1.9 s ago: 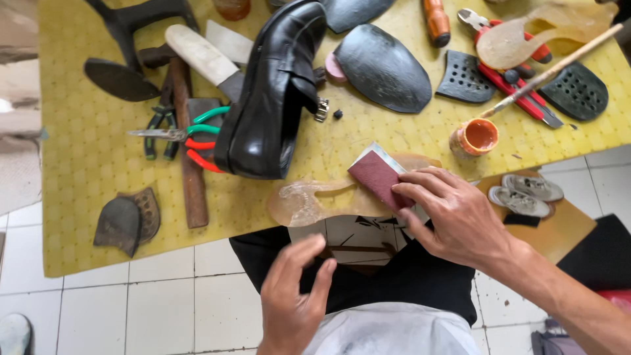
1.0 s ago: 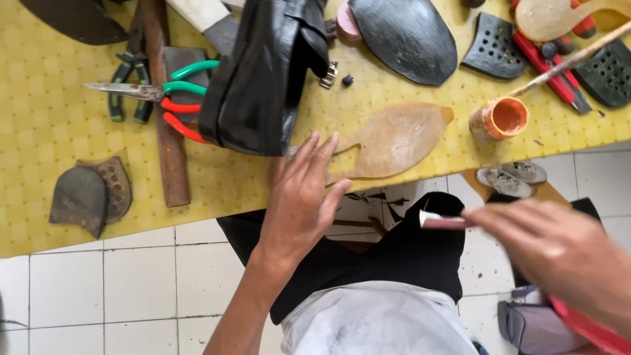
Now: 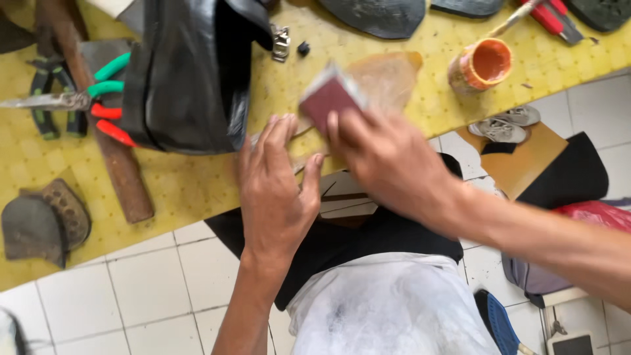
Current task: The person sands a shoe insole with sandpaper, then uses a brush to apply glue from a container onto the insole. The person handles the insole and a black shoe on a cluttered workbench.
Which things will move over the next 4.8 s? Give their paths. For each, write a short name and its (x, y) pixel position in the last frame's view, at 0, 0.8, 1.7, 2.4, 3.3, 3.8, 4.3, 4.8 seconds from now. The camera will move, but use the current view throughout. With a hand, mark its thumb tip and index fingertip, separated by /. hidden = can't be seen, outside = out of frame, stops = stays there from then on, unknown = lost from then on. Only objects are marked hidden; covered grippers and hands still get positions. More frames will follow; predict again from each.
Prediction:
translucent tan shoe insole: (327, 123) (338, 130) (336, 125) (322, 150) (322, 150) (352, 186) (340, 209) (334, 221)
folded maroon sandpaper: (332, 101) (371, 115) (361, 120) (359, 131) (377, 119) (449, 175) (314, 119) (313, 133)
left hand: (316, 154)/(292, 122) (319, 162)/(300, 130) (322, 158)/(301, 125) (330, 237)/(335, 221) (302, 215)/(310, 218) (369, 207)/(377, 236) (349, 228)/(360, 231) (341, 234)/(352, 243)
right hand: (342, 133)/(335, 118) (404, 149)/(377, 134) (384, 154)/(363, 136) (365, 178)/(363, 139) (377, 125)/(380, 91) (451, 170)/(446, 159) (290, 98)/(334, 105) (285, 114)/(323, 122)

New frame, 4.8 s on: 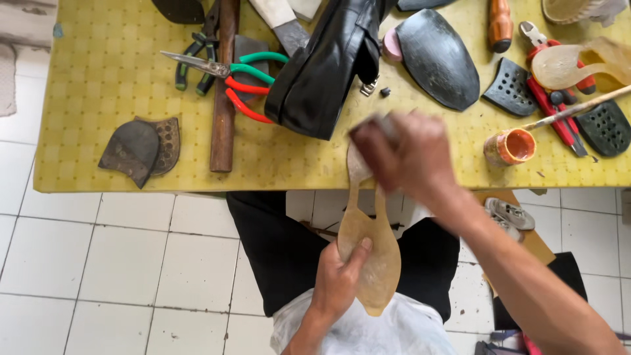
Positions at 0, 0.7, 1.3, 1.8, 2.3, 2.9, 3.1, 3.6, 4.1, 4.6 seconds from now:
translucent tan shoe insole: (368, 225) (360, 230) (344, 219) (351, 198) (350, 202) (355, 232) (355, 233) (352, 212) (361, 205) (355, 202)
folded maroon sandpaper: (375, 150) (345, 186) (406, 152) (391, 156) (382, 160) (394, 139) (383, 164) (431, 183) (402, 285) (436, 258)
left hand: (368, 240)/(373, 252) (359, 243)/(361, 253) (336, 243)/(331, 214) (335, 247)/(334, 214) (335, 240)/(334, 208) (348, 247)/(354, 230) (349, 247)/(354, 230) (336, 231)/(359, 231) (350, 233)/(365, 226) (347, 230)/(361, 225)
right hand: (361, 129)/(384, 145) (330, 179)/(366, 183) (399, 134)/(417, 132) (367, 138)/(405, 151) (366, 147)/(390, 141) (381, 123)/(403, 124) (366, 152)/(385, 149) (423, 165)/(440, 159) (383, 276)/(413, 274) (431, 253)/(457, 250)

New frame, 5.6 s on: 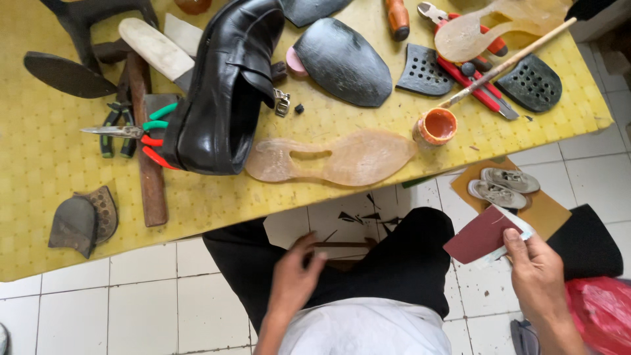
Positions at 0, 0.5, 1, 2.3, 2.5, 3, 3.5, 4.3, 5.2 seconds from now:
translucent tan shoe insole: (333, 160) (333, 160) (333, 160) (333, 160) (333, 160) (337, 171) (337, 172) (322, 167) (353, 159)
folded maroon sandpaper: (486, 236) (399, 98) (340, 62) (167, 101) stops
long wooden glue brush: (509, 64) (509, 64) (509, 64) (509, 64) (509, 64) (507, 65) (542, 55) (611, 178) (616, 116)
small orange glue jar: (435, 128) (435, 128) (435, 128) (435, 128) (435, 128) (435, 128) (435, 128) (446, 125) (470, 113)
right hand: (510, 232)/(497, 235) (406, 85)/(421, 63) (337, 46)/(341, 18) (521, 106)/(507, 112) (487, 89)/(470, 109) (475, 82)/(463, 99) (494, 75)/(481, 78) (626, 171)/(618, 163) (523, 101)/(532, 100)

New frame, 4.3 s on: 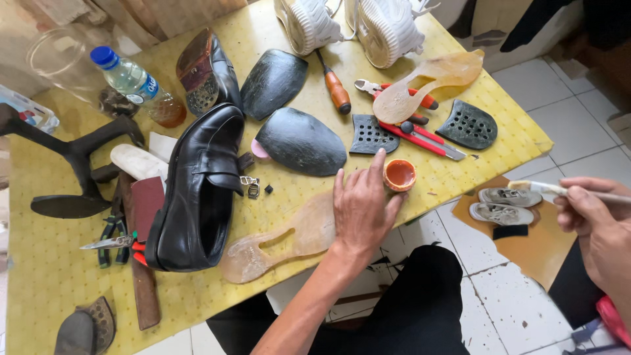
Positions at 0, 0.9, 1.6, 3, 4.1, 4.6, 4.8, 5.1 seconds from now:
translucent tan shoe insole: (294, 237) (320, 224) (328, 227) (321, 226) stops
long wooden glue brush: (572, 192) (537, 145) (525, 137) (440, 137) (459, 177) (456, 192) (466, 214) (465, 215)
small orange glue jar: (398, 177) (416, 162) stops
left hand: (406, 195)/(381, 150) (347, 247)/(318, 209) (360, 244)/(328, 212) (354, 244)/(313, 200) stops
right hand: (572, 189)/(563, 182) (449, 151)/(456, 149) (455, 148)/(464, 151) (382, 192)/(382, 187) (379, 203)/(392, 200) (392, 200)/(399, 200) (392, 217)/(399, 214) (386, 211)/(392, 209)

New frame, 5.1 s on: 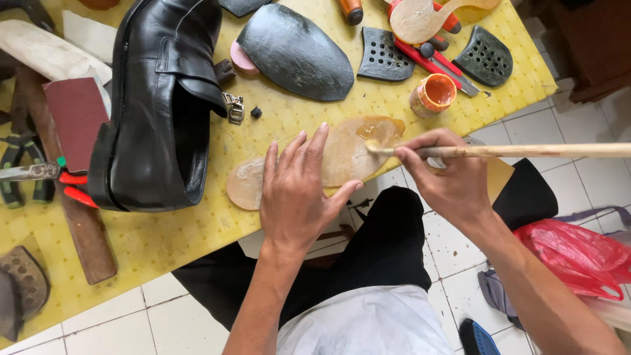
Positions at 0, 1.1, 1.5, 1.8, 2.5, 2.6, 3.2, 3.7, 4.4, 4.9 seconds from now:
translucent tan shoe insole: (325, 160) (321, 161) (322, 161) (322, 159) (324, 161) (323, 160) (325, 161) (326, 160) (347, 165) (326, 167)
long wooden glue brush: (503, 151) (484, 149) (500, 154) (500, 116) (517, 110) (519, 111) (519, 121) (524, 167) (610, 44) (533, 100)
left hand: (358, 183)/(323, 127) (349, 185)/(317, 123) (347, 182)/(318, 124) (348, 182)/(319, 125) (348, 183)/(322, 129) (348, 181)/(322, 128) (349, 181)/(322, 128) (351, 182)/(320, 127) (325, 183)/(294, 149) (283, 198)/(260, 165)
right hand: (402, 145)/(410, 144) (373, 143)/(382, 138) (379, 138)/(388, 134) (391, 143)/(400, 140) (398, 121)/(406, 116) (404, 125)/(410, 123) (416, 130)/(429, 126) (413, 153)/(421, 156) (461, 77)/(472, 81) (475, 108)/(490, 108)

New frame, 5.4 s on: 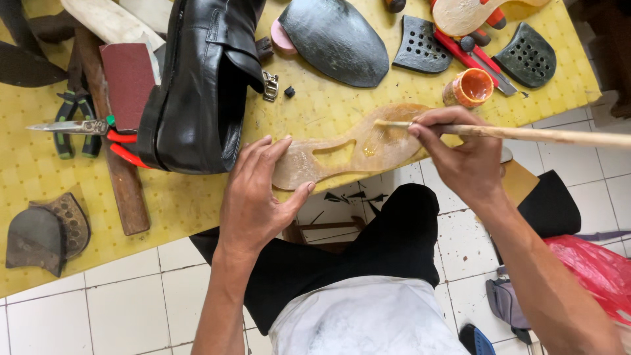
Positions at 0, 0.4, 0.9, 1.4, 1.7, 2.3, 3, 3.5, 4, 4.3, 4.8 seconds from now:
long wooden glue brush: (505, 132) (493, 134) (500, 139) (518, 103) (524, 105) (510, 122) (505, 79) (474, 71) (469, 60) (492, 61) (566, 137)
left hand: (310, 184)/(287, 140) (308, 181)/(287, 138) (309, 181)/(287, 140) (310, 182)/(289, 141) (311, 181)/(289, 143) (311, 181)/(293, 147) stops
right hand: (408, 129)/(419, 127) (388, 137)/(398, 133) (374, 130)/(386, 129) (405, 118)/(413, 110) (418, 122)/(425, 115) (386, 146)/(393, 139) (419, 141)/(424, 129) (407, 141)/(410, 130) (425, 123)/(425, 114) (418, 128)/(418, 118) (434, 127)/(445, 122)

